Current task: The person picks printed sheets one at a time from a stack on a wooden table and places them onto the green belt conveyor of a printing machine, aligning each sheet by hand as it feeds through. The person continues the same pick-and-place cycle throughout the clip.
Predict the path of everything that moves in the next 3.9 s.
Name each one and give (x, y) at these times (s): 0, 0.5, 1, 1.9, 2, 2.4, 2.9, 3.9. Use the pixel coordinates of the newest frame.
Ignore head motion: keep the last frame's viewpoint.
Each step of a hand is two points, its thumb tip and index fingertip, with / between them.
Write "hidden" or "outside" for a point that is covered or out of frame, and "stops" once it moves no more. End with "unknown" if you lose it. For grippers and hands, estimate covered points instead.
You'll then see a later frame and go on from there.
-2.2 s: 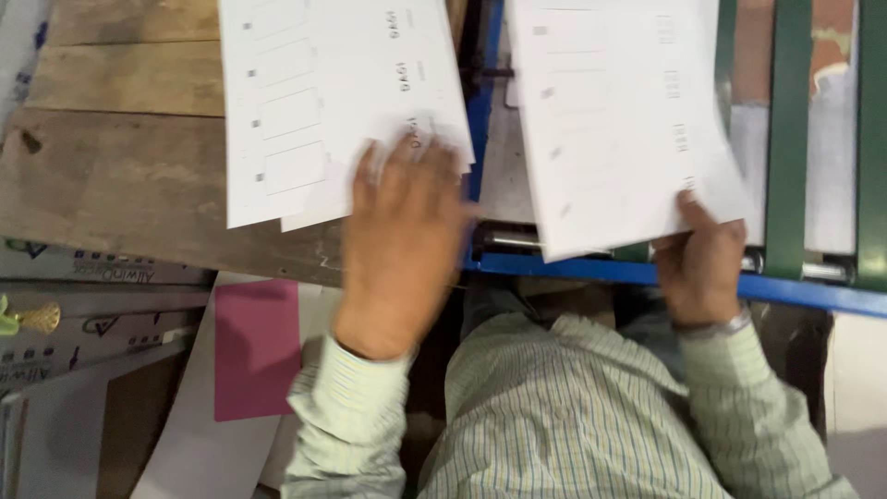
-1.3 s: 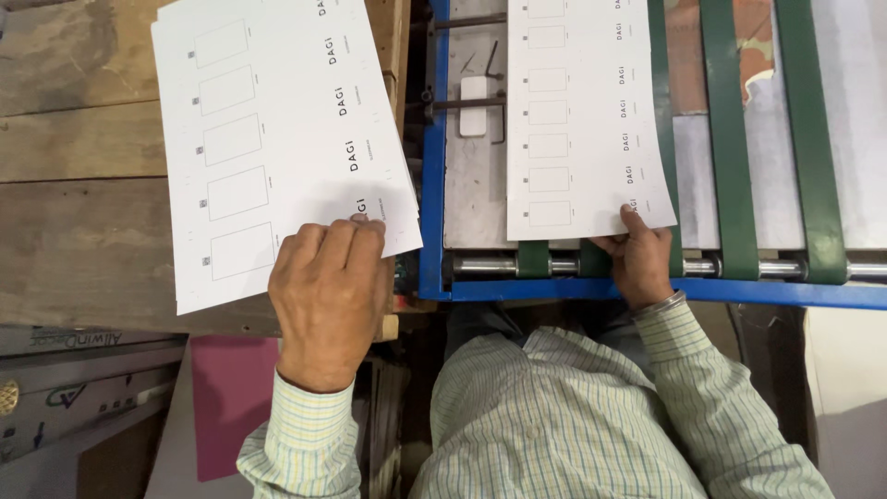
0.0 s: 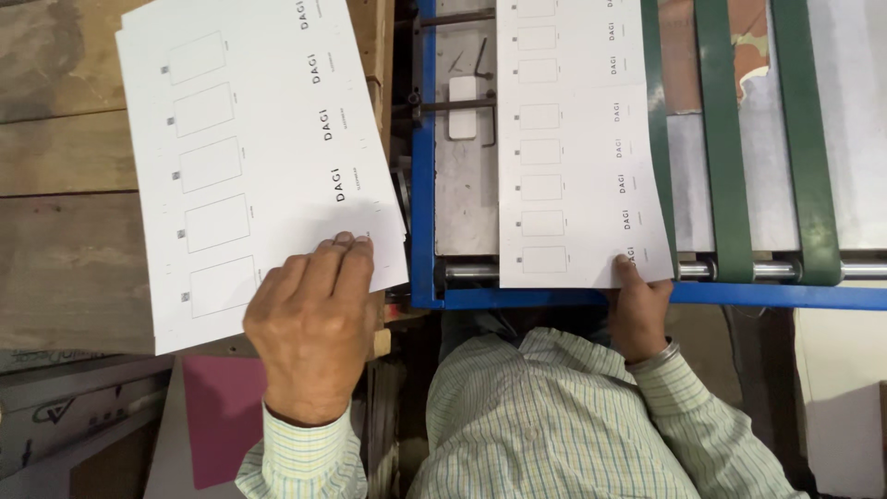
white printed DAGI sheet: (579, 187) (573, 132) (573, 132) hidden hidden hidden hidden hidden
white printed DAGI sheet: (256, 173) (245, 168) (502, 144) (578, 159) (578, 148) (574, 107) (574, 107) hidden
white printed DAGI sheet: hidden hidden (250, 154) (259, 166) (261, 165) (260, 171) (553, 127) (576, 123)
left hand: (352, 268)/(358, 247) (343, 262)/(356, 230) (400, 276)/(376, 225) (369, 291)/(359, 242) (375, 296)/(359, 242) (354, 269)/(363, 242) (411, 301)/(381, 248) (322, 289)/(322, 241)
right hand: (623, 258)/(624, 247) (586, 268)/(561, 255) (610, 216)/(605, 200) (644, 228)/(629, 225) (646, 231)/(626, 232) (603, 262)/(575, 243) (635, 214)/(632, 200) (635, 223)/(622, 225)

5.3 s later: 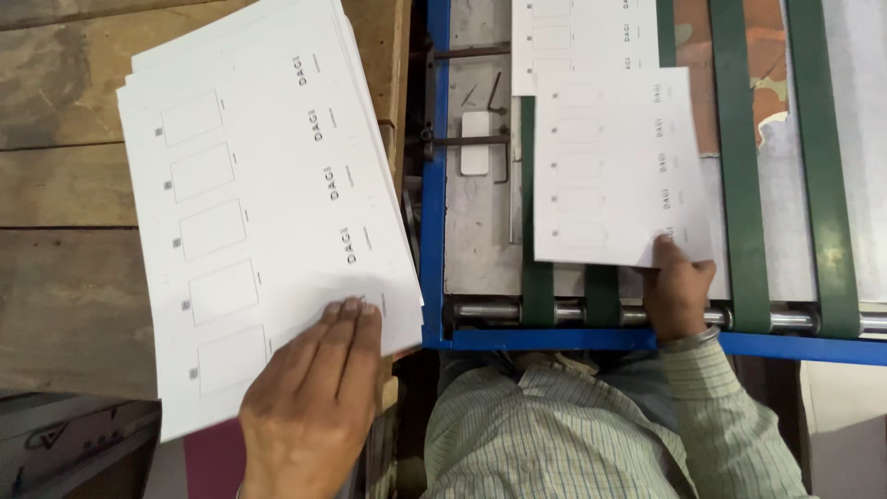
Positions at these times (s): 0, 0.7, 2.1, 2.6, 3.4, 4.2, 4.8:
white printed DAGI sheet: (617, 166) (590, 111) hidden hidden hidden hidden hidden
white printed DAGI sheet: (263, 229) (392, 218) (585, 137) hidden hidden hidden hidden
white printed DAGI sheet: hidden (201, 237) (250, 237) (581, 161) (577, 86) stops
white printed DAGI sheet: hidden hidden hidden (259, 226) (240, 237) (626, 204) (594, 197)
white printed DAGI sheet: hidden hidden hidden hidden hidden (249, 236) (258, 258)
left hand: (384, 352)/(368, 316) (475, 379)/(472, 322) (346, 327)/(352, 310) (382, 343)/(363, 298) (319, 332)/(322, 301) (371, 317)/(366, 281) (374, 353)/(368, 312)
right hand: (663, 236)/(665, 229) (557, 341)/(513, 305) (609, 312)/(586, 279) (648, 244)/(645, 233) (625, 274)/(604, 271) (692, 270)/(692, 256) (665, 271)/(656, 259)

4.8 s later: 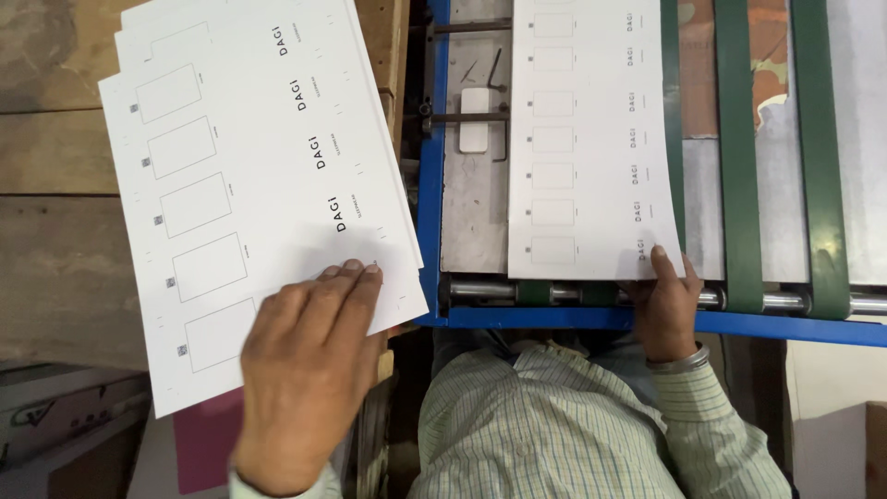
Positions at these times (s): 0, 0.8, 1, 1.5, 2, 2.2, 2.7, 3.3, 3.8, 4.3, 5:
white printed DAGI sheet: (592, 180) (586, 83) (584, 34) (584, 34) hidden hidden hidden hidden hidden hidden hidden
white printed DAGI sheet: (256, 208) (563, 146) (617, 193) (591, 197) (622, 87) (622, 87) (622, 87) (622, 87) hidden hidden hidden
white printed DAGI sheet: hidden (273, 158) (273, 158) (268, 181) (335, 162) (453, 169) (608, 216) (584, 163) (588, 115) stops
white printed DAGI sheet: hidden hidden hidden hidden (175, 185) (175, 185) (259, 170) (278, 176) (272, 181) (527, 147) (588, 174)
white printed DAGI sheet: hidden hidden hidden hidden hidden hidden hidden hidden hidden (270, 164) (267, 183)
left hand: (370, 327)/(364, 285) outside/(657, 422) (593, 435)/(592, 347) (377, 311)/(368, 284) (414, 313)/(402, 259) (546, 330)/(516, 278) (333, 280)/(334, 256) (342, 263)/(348, 241) (337, 272)/(339, 239) (462, 322)/(430, 271) (369, 320)/(346, 275)
right hand: (659, 255)/(651, 244) (646, 241)/(642, 219) (673, 253)/(685, 227) (640, 273)/(637, 261) (588, 298)/(556, 270) (564, 276)/(544, 242) (645, 289)/(649, 266) (633, 257)/(614, 251) (598, 280)/(573, 265) (618, 227)/(614, 208) (629, 238)/(631, 227)

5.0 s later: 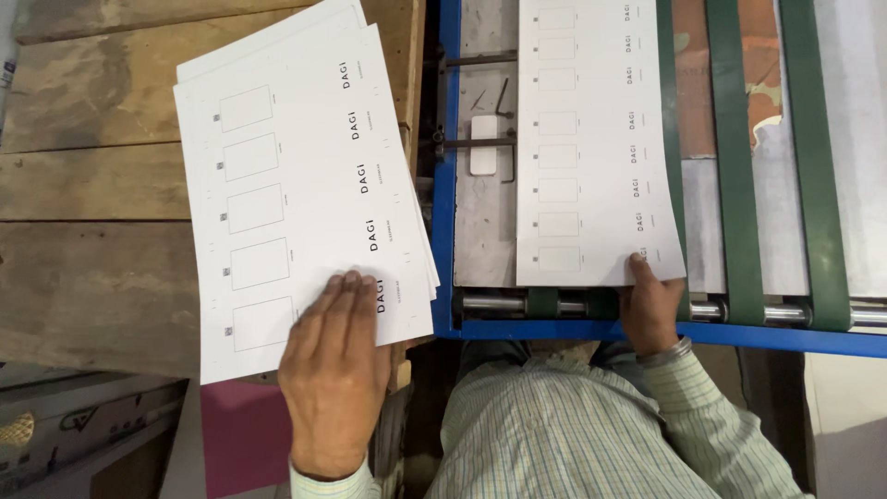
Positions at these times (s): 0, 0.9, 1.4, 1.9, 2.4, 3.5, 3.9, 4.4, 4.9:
white printed DAGI sheet: (593, 191) (591, 132) (590, 75) hidden hidden hidden hidden hidden hidden
white printed DAGI sheet: (298, 208) (575, 135) (600, 213) (590, 160) (590, 160) hidden hidden hidden hidden
white printed DAGI sheet: hidden (311, 183) (307, 211) (293, 209) (520, 159) (590, 167) (590, 167) (590, 167) hidden
white printed DAGI sheet: hidden hidden hidden hidden (302, 210) (310, 214) (513, 175) (612, 238) (596, 194)
white printed DAGI sheet: hidden hidden hidden hidden hidden hidden (297, 196) (305, 218) (305, 219)
left hand: (387, 331)/(367, 290) (432, 300)/(416, 251) (384, 314)/(392, 288) (350, 308)/(350, 280) (463, 345)/(433, 296) (370, 344)/(370, 291) (503, 349)/(468, 292) (387, 314)/(393, 303) (388, 336)/(391, 300)
right hand: (635, 251)/(637, 241) (641, 230)/(635, 213) (650, 286)/(645, 276) (617, 282)/(594, 274) (618, 247)/(611, 236) (627, 296)/(602, 282) (608, 266)/(596, 248) (662, 310)/(665, 291) (639, 273)/(622, 271)

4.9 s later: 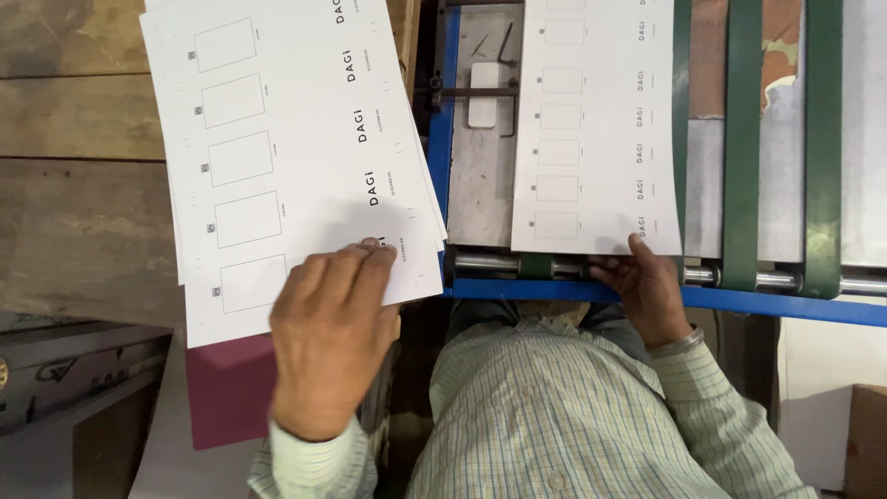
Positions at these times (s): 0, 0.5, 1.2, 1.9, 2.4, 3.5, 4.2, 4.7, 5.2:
white printed DAGI sheet: (596, 155) (612, 99) (612, 99) hidden hidden hidden hidden hidden hidden
white printed DAGI sheet: (291, 159) (443, 152) (598, 200) (588, 125) hidden hidden hidden hidden hidden
white printed DAGI sheet: hidden (243, 143) (285, 163) (344, 157) (598, 124) (594, 132) (594, 132) (594, 132) hidden
white printed DAGI sheet: hidden hidden hidden (194, 161) (289, 142) (285, 166) (501, 131) (592, 165) (591, 111)
white printed DAGI sheet: hidden hidden hidden hidden hidden hidden (282, 140) (264, 132) (273, 161)
left hand: (378, 291)/(382, 253) (545, 317)/(527, 275) (374, 273)/(387, 251) (423, 280)/(427, 235) (398, 266)/(390, 221) (388, 295)/(392, 246) (506, 332)/(485, 278) (381, 255)/(363, 221) (344, 291)/(341, 245)
right hand: (633, 239)/(615, 237) (574, 268)/(534, 250) (649, 280)/(645, 267) (601, 283)/(567, 263) (657, 222)/(654, 207) (617, 273)/(588, 259) (621, 222)/(604, 224) (654, 256)/(643, 252) (639, 229)/(620, 225)

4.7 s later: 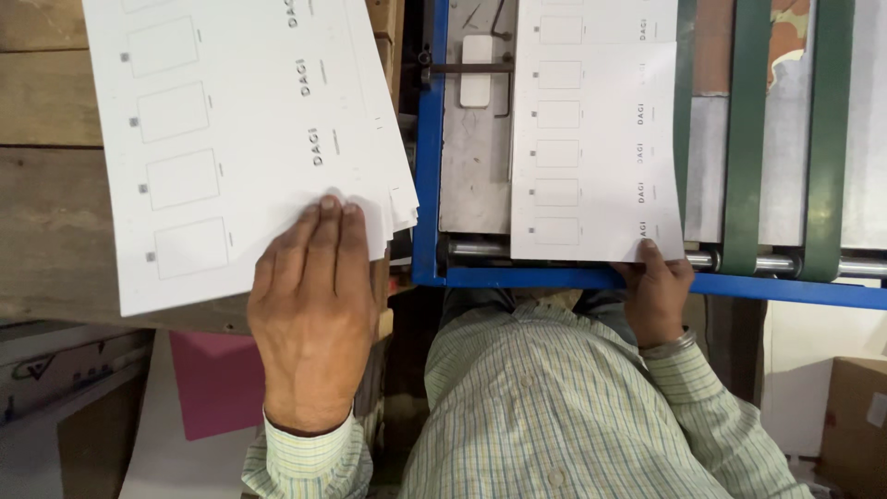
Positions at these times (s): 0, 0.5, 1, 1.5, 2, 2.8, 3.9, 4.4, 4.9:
white printed DAGI sheet: (596, 152) (602, 97) (602, 97) (602, 97) hidden hidden hidden hidden hidden
white printed DAGI sheet: (236, 118) (248, 151) (436, 133) (605, 164) (591, 120) hidden hidden hidden hidden
white printed DAGI sheet: hidden hidden (209, 140) (244, 157) (247, 158) (603, 107) (601, 100) stops
white printed DAGI sheet: hidden hidden hidden hidden hidden (250, 128) (315, 162) (573, 124) (589, 175)
white printed DAGI sheet: hidden hidden hidden hidden hidden hidden (143, 167) (235, 143) (233, 167)
left hand: (370, 248)/(350, 213) (332, 289)/(327, 240) (504, 304)/(466, 241) (345, 264)/(348, 248) (340, 277)/(341, 245) (373, 265)/(357, 220) (403, 307)/(416, 259) (367, 272)/(352, 228) (354, 282)/(356, 259)
right hand: (650, 238)/(639, 235) (636, 212)/(616, 207) (584, 215)/(565, 200) (654, 240)/(652, 225) (646, 202)/(628, 197) (660, 193)/(650, 192) (564, 297)/(540, 257) (648, 206)/(645, 198) (645, 253)/(642, 239)

